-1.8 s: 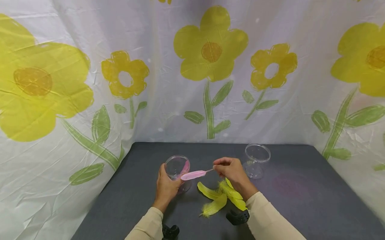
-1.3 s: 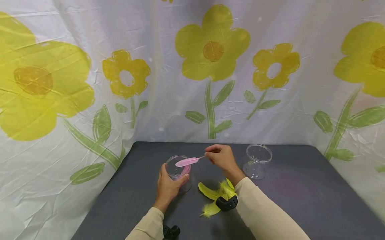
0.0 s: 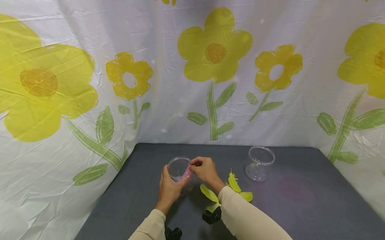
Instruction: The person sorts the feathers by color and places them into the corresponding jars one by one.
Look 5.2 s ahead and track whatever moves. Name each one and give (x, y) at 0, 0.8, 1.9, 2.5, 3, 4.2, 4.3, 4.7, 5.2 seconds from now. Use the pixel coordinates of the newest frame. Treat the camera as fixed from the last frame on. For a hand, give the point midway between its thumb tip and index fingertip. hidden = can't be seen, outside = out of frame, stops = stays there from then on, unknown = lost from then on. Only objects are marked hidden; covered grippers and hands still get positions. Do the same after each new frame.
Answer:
clear plastic jar with pink feathers: (180, 175) (182, 171) (182, 163) stops
clear plastic jar: (260, 164) (260, 164) (260, 164) (260, 164) (261, 163) (267, 176) (268, 178) (271, 183) (271, 184)
left hand: (175, 170) (176, 166) (176, 157) (167, 158) (187, 176) (197, 183) (197, 183) (197, 184) (194, 184)
right hand: (186, 166) (205, 168) (238, 161) (272, 155) (262, 156) (266, 170) (268, 172) (271, 178) (270, 178)

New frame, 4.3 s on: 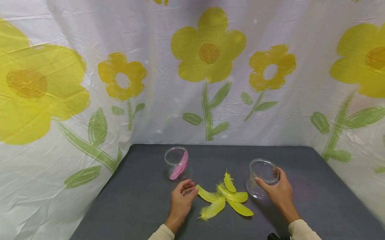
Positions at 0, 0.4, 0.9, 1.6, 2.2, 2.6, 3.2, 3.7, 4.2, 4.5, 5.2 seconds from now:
clear plastic jar: (262, 178) (265, 183) (265, 184) (265, 185) stops
yellow feather: (207, 195) (207, 195) (207, 195) (207, 196) (206, 189) (207, 176) (229, 167) (252, 173) (263, 178) (264, 182) (257, 191)
left hand: (192, 184) (191, 185) (189, 185) (194, 186) (191, 177) (193, 166) (213, 157) (236, 161) (249, 167) (253, 172) (233, 171)
right hand: (262, 172) (265, 177) stops

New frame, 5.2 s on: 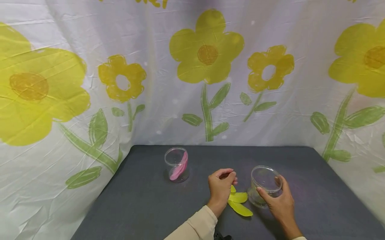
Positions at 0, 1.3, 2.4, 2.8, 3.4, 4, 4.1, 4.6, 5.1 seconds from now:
pale yellow feather: (212, 208) (212, 208) (212, 205) (220, 191) (243, 175) (262, 175) (264, 177) (265, 182) (255, 182)
left hand: (232, 171) (192, 209) (195, 205) (201, 188) (224, 170) (244, 169) (247, 169) (252, 172) (248, 173)

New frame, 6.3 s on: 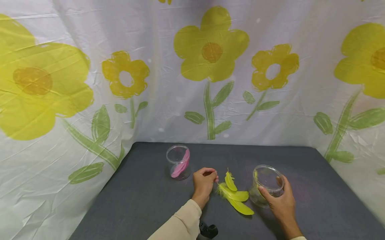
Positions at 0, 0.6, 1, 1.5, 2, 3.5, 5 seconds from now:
broad yellow feather: (236, 195) (236, 195) (235, 195) (235, 189) (237, 175) (270, 181) (263, 189)
left hand: (214, 171) (216, 181) (217, 182) (214, 174) (216, 160) (253, 170) (255, 170)

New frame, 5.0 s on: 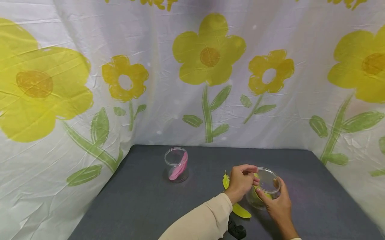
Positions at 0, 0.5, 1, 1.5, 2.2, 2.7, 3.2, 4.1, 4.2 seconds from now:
long yellow feather: (241, 211) (241, 211) (241, 211) (241, 211) (239, 210) (234, 190) (240, 172) (264, 182) (264, 184)
left hand: (252, 171) (229, 164) (220, 172) (219, 186) (222, 191) (216, 175) (220, 159) (249, 169) (250, 170)

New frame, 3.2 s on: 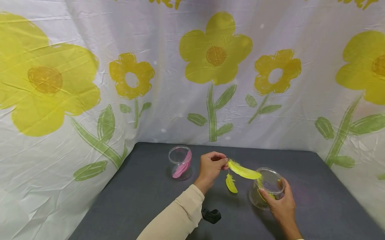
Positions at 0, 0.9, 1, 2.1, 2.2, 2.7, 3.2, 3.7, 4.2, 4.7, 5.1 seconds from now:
long yellow feather: (244, 172) (268, 183) (269, 184) (265, 190) (265, 190) hidden hidden hidden hidden hidden hidden
small yellow feather: (231, 184) (231, 184) (231, 184) (231, 184) (231, 184) (231, 184) (231, 184) (233, 184) (230, 182) (228, 179) (228, 177)
left hand: (224, 158) (253, 169) (254, 170) (248, 168) (242, 166) (227, 173) (226, 187) (229, 191) (222, 188) (217, 183) (220, 185)

